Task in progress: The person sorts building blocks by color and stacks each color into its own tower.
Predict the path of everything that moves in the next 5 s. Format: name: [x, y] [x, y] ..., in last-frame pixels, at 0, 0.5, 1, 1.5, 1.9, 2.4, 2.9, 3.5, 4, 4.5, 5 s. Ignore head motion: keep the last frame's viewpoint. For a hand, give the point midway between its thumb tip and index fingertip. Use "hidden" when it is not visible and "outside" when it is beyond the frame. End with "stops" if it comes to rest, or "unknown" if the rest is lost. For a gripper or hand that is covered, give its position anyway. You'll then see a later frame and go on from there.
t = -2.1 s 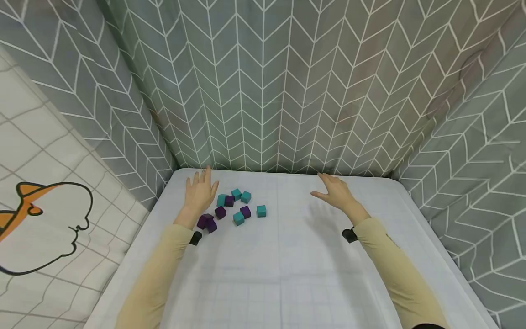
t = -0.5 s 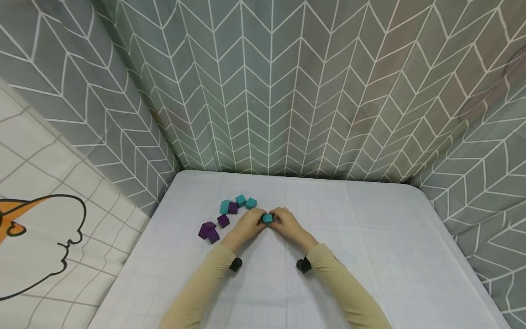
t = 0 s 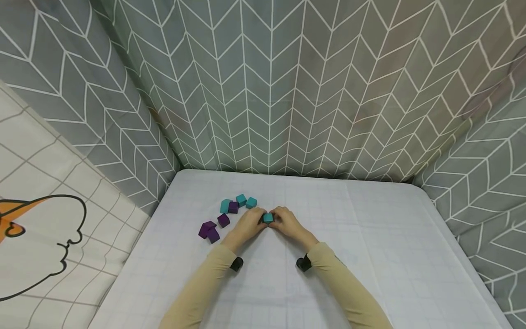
teal cube block: [268, 218] [272, 219] [299, 239] [317, 262] [320, 266] [321, 267] [321, 266] [321, 266] [321, 267] stops
left hand: [266, 222] [270, 222] [298, 244] [316, 267] [319, 271] [319, 272] [315, 268] [258, 215] [241, 228] [240, 230] [240, 234]
right hand: [267, 221] [272, 222] [299, 244] [317, 268] [320, 273] [321, 273] [321, 272] [322, 271] [322, 271] [323, 273] [323, 276]

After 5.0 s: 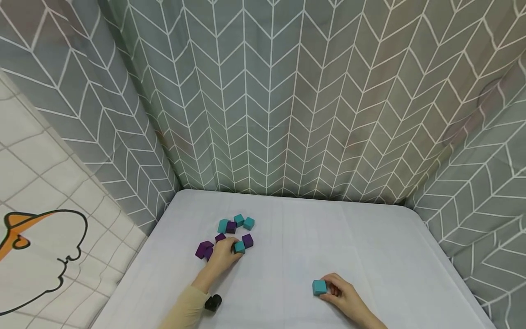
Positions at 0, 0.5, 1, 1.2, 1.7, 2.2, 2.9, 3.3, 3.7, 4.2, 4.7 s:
teal cube block: [239, 247] [239, 249] [239, 249] [238, 247] [259, 236] [301, 276] [309, 287] stops
left hand: [238, 250] [238, 253] [238, 253] [238, 251] [259, 241] [303, 283] [311, 296] stops

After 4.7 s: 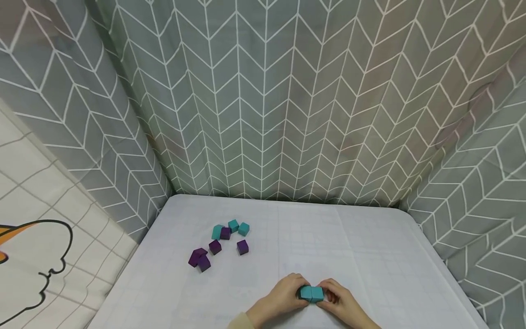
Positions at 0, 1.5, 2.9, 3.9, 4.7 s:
teal cube block: [233, 225] [233, 225] [234, 225] [231, 223] [286, 238]
left hand: [309, 301] [237, 215] [227, 226] [229, 227] [285, 243]

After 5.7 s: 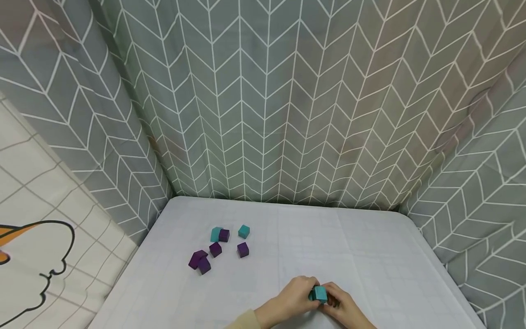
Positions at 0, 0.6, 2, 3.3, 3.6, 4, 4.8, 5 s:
teal cube block: [244, 231] [244, 231] [244, 231] [244, 231] [246, 230] [246, 230] [247, 226] [256, 217]
left hand: [320, 300] [320, 300] [325, 295] [246, 228] [244, 232] [243, 236] [245, 232] [255, 221]

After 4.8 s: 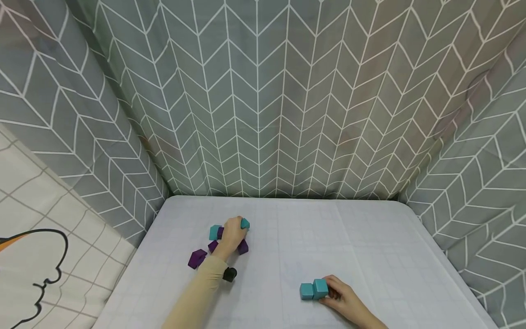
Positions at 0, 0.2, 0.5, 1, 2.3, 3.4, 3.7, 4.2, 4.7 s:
teal cube block: [245, 224] [253, 214] [276, 229] [309, 282] [311, 285] stops
left hand: [243, 229] [252, 219] [276, 232] [311, 288] [311, 291] [312, 290] [320, 294] stops

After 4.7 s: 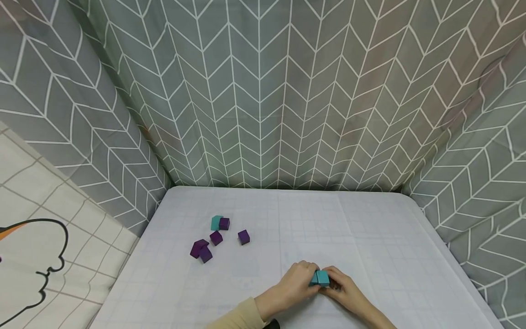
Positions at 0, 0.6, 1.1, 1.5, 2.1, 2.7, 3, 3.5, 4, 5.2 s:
teal triangular block: [215, 222] [215, 222] [216, 221] [216, 220] [218, 218] [219, 217] [214, 212] [245, 199] [288, 223] [317, 274]
left hand: [320, 283] [292, 230] [216, 208] [208, 224] [213, 221] [213, 221] [209, 215] [241, 203] [285, 226] [318, 276]

